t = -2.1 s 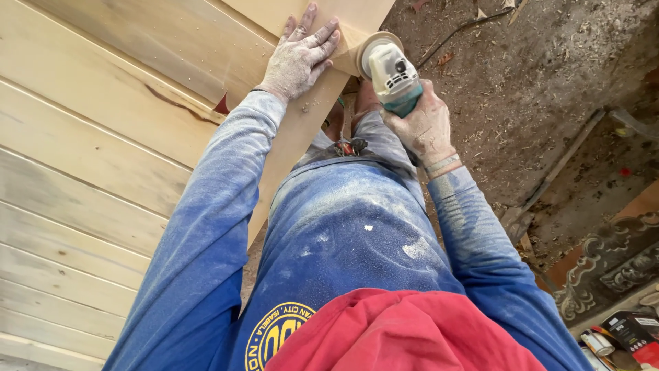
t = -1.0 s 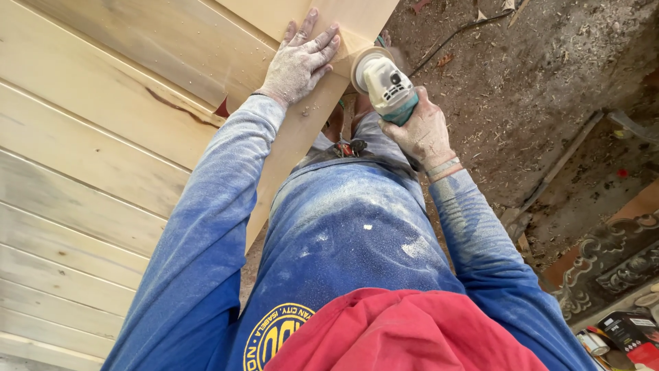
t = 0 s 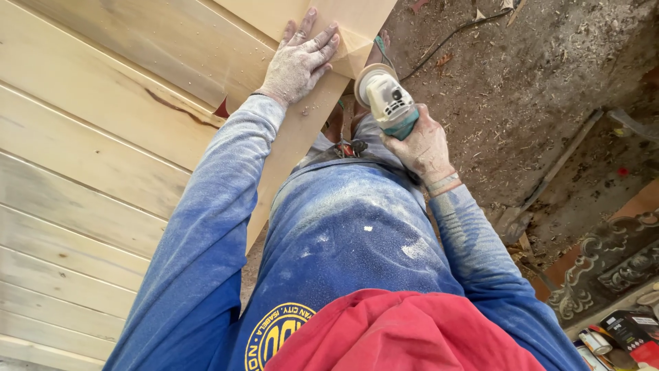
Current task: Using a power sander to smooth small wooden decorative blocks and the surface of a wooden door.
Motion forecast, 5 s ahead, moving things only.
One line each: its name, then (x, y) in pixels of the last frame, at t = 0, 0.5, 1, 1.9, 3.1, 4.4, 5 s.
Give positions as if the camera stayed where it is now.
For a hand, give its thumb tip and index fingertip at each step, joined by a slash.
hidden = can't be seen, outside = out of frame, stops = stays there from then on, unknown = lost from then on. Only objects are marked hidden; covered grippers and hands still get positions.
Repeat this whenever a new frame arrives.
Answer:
white and teal power sander: (391, 105) (387, 95) (387, 88) (387, 83) (416, 105) (390, 90) (400, 93)
pyramid-shaped wooden block: (351, 54) (350, 54) (348, 51) (343, 55) (345, 53) (348, 68) (351, 70)
left hand: (330, 69)/(340, 38) (331, 68)/(339, 37) (330, 67)/(339, 37) (328, 69)/(339, 40) (345, 81)/(324, 42) (334, 88)/(343, 36) (334, 87)/(343, 34)
right hand: (382, 137)/(409, 114) (378, 125)/(406, 102) (377, 122)/(407, 98) (385, 113)/(411, 86) (398, 135)/(427, 113) (381, 120)/(409, 96) (386, 123)/(416, 101)

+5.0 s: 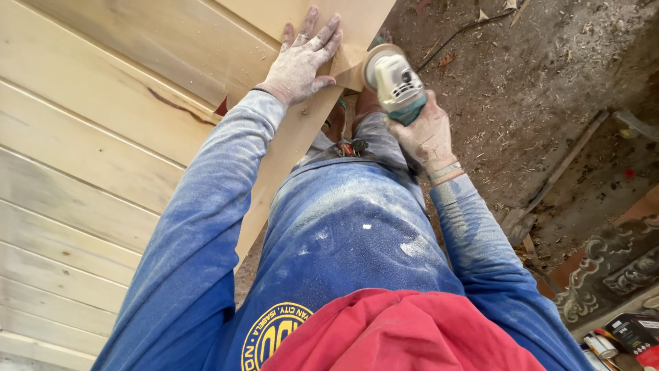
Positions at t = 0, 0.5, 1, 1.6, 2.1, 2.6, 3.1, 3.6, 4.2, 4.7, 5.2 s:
white and teal power sander: (398, 89) (391, 87) (394, 83) (391, 91) (410, 107) (421, 104) (387, 94) (388, 80) (388, 100) (394, 92) (400, 90)
left hand: (333, 83)/(341, 30) (331, 83)/(340, 31) (332, 84)/(341, 30) (331, 84)/(340, 31) (326, 80)/(339, 27) (338, 94)/(346, 47) (332, 95)/(340, 43) stops
right hand: (385, 119)/(415, 97) (381, 118)/(411, 93) (382, 117)/(410, 96) (378, 123)/(406, 101) (397, 139)/(425, 120) (403, 133)/(432, 115) (376, 125)/(406, 102) (374, 113)/(406, 93) (377, 130)/(405, 108) (382, 123)/(411, 102) (387, 122)/(417, 99)

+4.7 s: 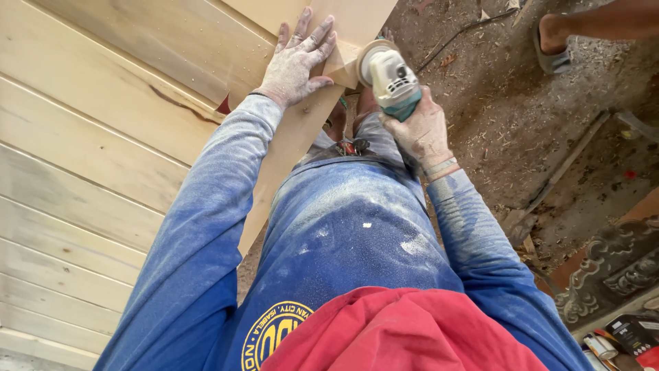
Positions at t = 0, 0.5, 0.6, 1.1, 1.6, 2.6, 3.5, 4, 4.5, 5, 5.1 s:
white and teal power sander: (393, 83) (399, 82) (402, 78) (387, 101) (395, 96) (397, 102) (388, 77) (397, 78) (383, 98) (419, 107) (421, 106)
left hand: (330, 87)/(335, 32) (329, 86)/(335, 32) (330, 86)/(335, 33) (330, 86)/(334, 34) (329, 87)/(333, 33) (328, 87)/(333, 34) (327, 88)/(334, 36) (325, 88)/(331, 35) (326, 85)/(332, 32) (347, 84)/(324, 39) (349, 95)/(324, 57)
right hand: (380, 115)/(410, 94) (386, 114)/(416, 91) (386, 112)/(416, 89) (378, 132)/(406, 106) (384, 127)/(414, 104) (384, 134)/(412, 109) (381, 111)/(410, 87) (384, 110)/(415, 86) (378, 130)/(407, 105) (401, 135)/(431, 116) (402, 135)/(432, 116)

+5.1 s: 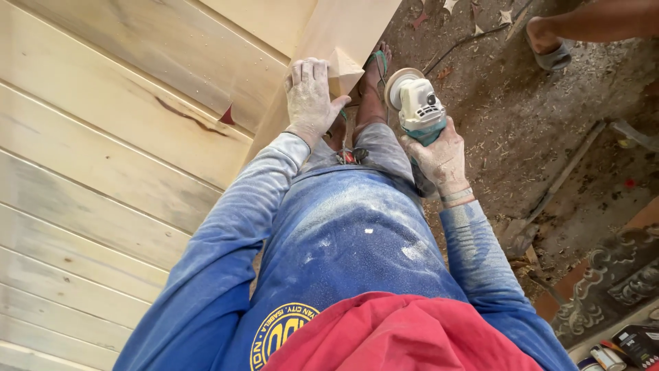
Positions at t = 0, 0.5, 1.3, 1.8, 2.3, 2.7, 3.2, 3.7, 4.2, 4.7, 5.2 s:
white and teal power sander: (420, 110) (394, 105) (384, 96) (392, 100) (387, 105) (381, 106) (395, 100) (389, 112) (392, 113) (391, 110) (382, 106)
left hand: (349, 101)/(325, 65) (333, 103)/(336, 50) stops
right hand: (401, 139)/(430, 121) (383, 136)/(410, 113) (375, 125)/(403, 102) (379, 132)/(407, 110) (380, 133)/(406, 111) (378, 134)/(405, 111) (384, 131)/(410, 111) (381, 143)/(407, 121) (384, 143)/(410, 122) (383, 142)/(410, 119) (379, 136)/(405, 111)

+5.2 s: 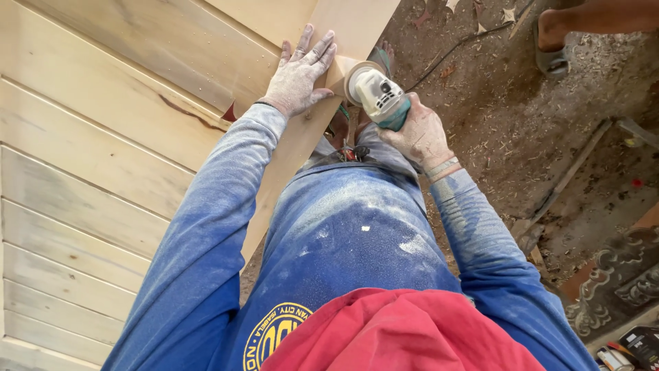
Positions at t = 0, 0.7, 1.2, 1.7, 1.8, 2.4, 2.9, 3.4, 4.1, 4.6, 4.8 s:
white and teal power sander: (381, 99) (392, 98) (391, 105) (429, 107) (423, 109) (406, 92) (403, 96) (399, 93) (404, 104) (400, 100) (396, 94)
left hand: (331, 97)/(334, 44) (330, 96)/(332, 43) (332, 95)/(335, 43) (332, 108)/(312, 65) (334, 96)/(330, 41) (342, 102)/(339, 51) stops
right hand: (378, 130)/(404, 104) (386, 130)/(411, 107) (385, 138)/(410, 116) (413, 136)/(439, 116) (408, 137)/(434, 115) (396, 122)/(419, 100) (393, 128)/(419, 107) (389, 125)/(416, 104) (391, 136)/(419, 115) (388, 131)/(414, 109) (386, 126)/(412, 106)

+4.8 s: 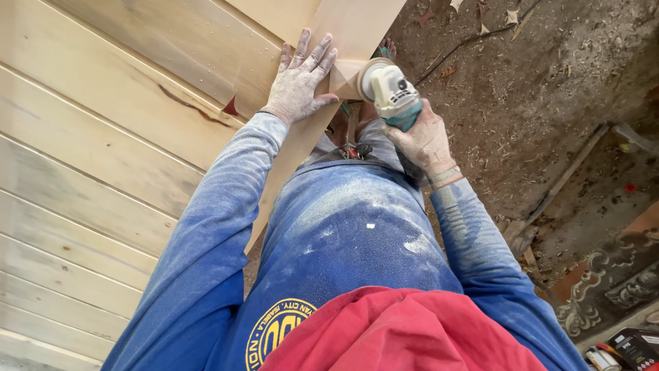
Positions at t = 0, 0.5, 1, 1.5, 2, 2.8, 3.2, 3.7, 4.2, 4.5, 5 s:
white and teal power sander: (394, 96) (432, 99) (443, 109) (430, 110) (394, 104) (393, 98) (385, 98) (409, 111) (385, 117) (430, 117) (505, 122)
pyramid-shaped wooden block: (346, 79) (342, 78) (348, 77) (348, 78) (348, 78) (345, 82) (342, 79) (345, 81) (344, 82) (342, 81) (313, 85)
left hand: (338, 103)/(334, 50) (325, 92)/(326, 40) (338, 101)/(335, 58) (345, 105)/(328, 60) (335, 100)/(340, 43) (332, 101)/(339, 45) (332, 101)/(339, 45) (332, 104)/(338, 47) (332, 105)/(340, 50) (333, 106)/(331, 55) (315, 103)/(296, 74)
right hand: (384, 128)/(410, 108) (412, 127)/(440, 108) (423, 134)/(447, 116) (413, 136)/(440, 119) (384, 136)/(409, 112) (384, 129)/(411, 105) (379, 130)/(405, 107) (398, 140)/(424, 119) (379, 145)/(407, 121) (414, 148)/(443, 129) (477, 144)/(502, 125)

